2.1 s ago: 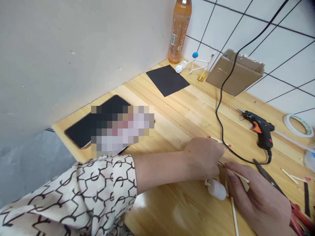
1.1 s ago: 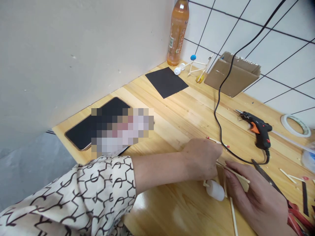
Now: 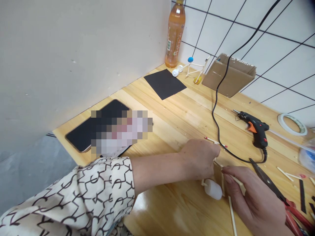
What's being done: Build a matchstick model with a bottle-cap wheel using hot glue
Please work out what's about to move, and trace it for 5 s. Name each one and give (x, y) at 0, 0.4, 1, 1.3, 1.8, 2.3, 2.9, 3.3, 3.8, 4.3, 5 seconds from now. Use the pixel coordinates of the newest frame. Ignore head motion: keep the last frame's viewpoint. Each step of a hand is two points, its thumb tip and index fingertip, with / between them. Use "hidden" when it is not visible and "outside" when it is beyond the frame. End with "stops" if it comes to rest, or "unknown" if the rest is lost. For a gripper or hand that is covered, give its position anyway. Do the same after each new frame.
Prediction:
stick model with white bottle-cap wheel: (217, 172) (217, 173) (216, 172) (217, 173) (216, 171) (209, 172) (209, 169) (208, 167) (211, 164) (212, 163) (213, 162)
left hand: (211, 165)/(213, 160) (210, 165)/(214, 160) (212, 163)/(207, 160) (212, 166)/(208, 163) (211, 164)/(210, 165) (202, 163)/(203, 164) (202, 162)/(205, 164) (205, 163)/(212, 159) (208, 162)/(217, 164) (214, 158)/(219, 163) (215, 159)/(221, 163)
right hand: (228, 180)/(222, 173) (228, 179)/(222, 173) (228, 179)/(222, 172) (229, 178)/(222, 173) (232, 181)/(227, 175) (228, 181)/(223, 176) (230, 184)/(223, 177) (229, 183)/(222, 176) (233, 185)/(226, 179) (232, 182)/(225, 176) (236, 184)/(226, 179)

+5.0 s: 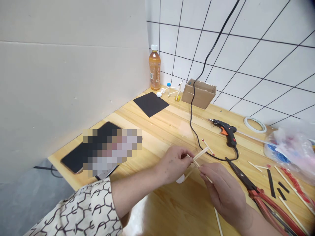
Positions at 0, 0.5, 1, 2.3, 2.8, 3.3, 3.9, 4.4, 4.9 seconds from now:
right hand: (206, 177)/(197, 173) (208, 177)/(198, 173) (208, 178)/(198, 174) (204, 181)/(194, 174) (201, 180)/(193, 172) stops

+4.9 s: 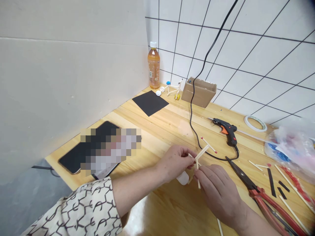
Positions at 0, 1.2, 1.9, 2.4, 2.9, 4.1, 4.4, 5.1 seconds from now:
stick model with white bottle-cap wheel: (193, 163) (193, 163) (192, 164) (191, 166) (190, 168) stops
thin wooden stick: (198, 174) (198, 174) (196, 175) (195, 176) (193, 178) (190, 178) (190, 177) (193, 173)
left hand: (197, 161)/(200, 161) (194, 162)/(199, 162) (192, 162)/(197, 162) (190, 164)/(195, 164) (189, 165)/(195, 165) (180, 174)/(192, 170) (184, 175)/(192, 173) (185, 171)/(191, 175)
right hand: (201, 181)/(192, 174) (200, 181)/(192, 174) (199, 181)/(191, 174) (196, 183)/(188, 175) (198, 184)/(187, 177) (193, 180)/(185, 178) (193, 179)/(184, 174) (204, 178)/(197, 174)

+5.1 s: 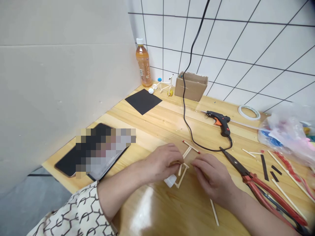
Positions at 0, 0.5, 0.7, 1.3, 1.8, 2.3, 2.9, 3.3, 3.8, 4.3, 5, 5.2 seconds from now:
stick model with white bottle-cap wheel: (183, 163) (182, 163) (182, 163) (182, 163) (182, 163) (182, 163) (182, 162) (180, 160) (181, 161) (180, 157) stops
thin wooden stick: (186, 165) (185, 165) (186, 165) (185, 165) (185, 165) (185, 164) (184, 164) (182, 164) (181, 165) (181, 171) stops
left hand: (179, 164)/(184, 168) (179, 164)/(184, 168) (179, 163)/(184, 169) (177, 163)/(183, 169) (177, 164)/(182, 169) (177, 163)/(183, 168) (178, 164)/(182, 169) (178, 165)/(180, 170) (175, 158)/(170, 159) (174, 156)/(173, 156) (178, 158)/(176, 155) (178, 159)/(176, 156)
right hand: (198, 169)/(190, 166) (192, 172)/(183, 170) (191, 174)/(183, 172) (190, 173)/(183, 172) (191, 173)/(184, 173) (190, 172)/(183, 172) (186, 178)/(178, 173) (182, 177)/(174, 172) (184, 178)/(176, 175) (187, 179)/(178, 175) (187, 178)/(180, 177) (187, 178)/(180, 178)

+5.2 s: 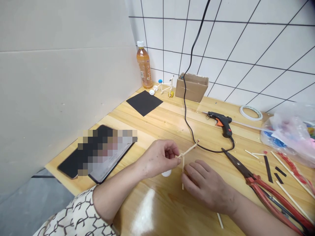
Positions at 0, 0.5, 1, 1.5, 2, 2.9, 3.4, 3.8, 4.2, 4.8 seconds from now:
stick model with white bottle-cap wheel: (181, 157) (181, 159) (181, 159) (182, 160) (184, 161) stops
thin wooden stick: (183, 172) (184, 175) (183, 174) (184, 166) stops
left hand: (180, 161)/(178, 158) (182, 167)/(180, 160) (182, 167)/(180, 161) (185, 170)/(182, 161) (187, 175)/(186, 163) (192, 170)/(191, 162) (193, 169)/(192, 164) (193, 169)/(190, 163) (192, 168)/(187, 158) (188, 163)/(183, 153)
right hand: (189, 180)/(182, 179) (189, 182)/(183, 181) (193, 174)/(186, 174) (187, 171)/(191, 180) (188, 172)/(192, 182) (187, 170)/(189, 179) (188, 169)/(188, 177) (188, 170)/(188, 176) (187, 171)/(189, 177) (187, 173)/(191, 179)

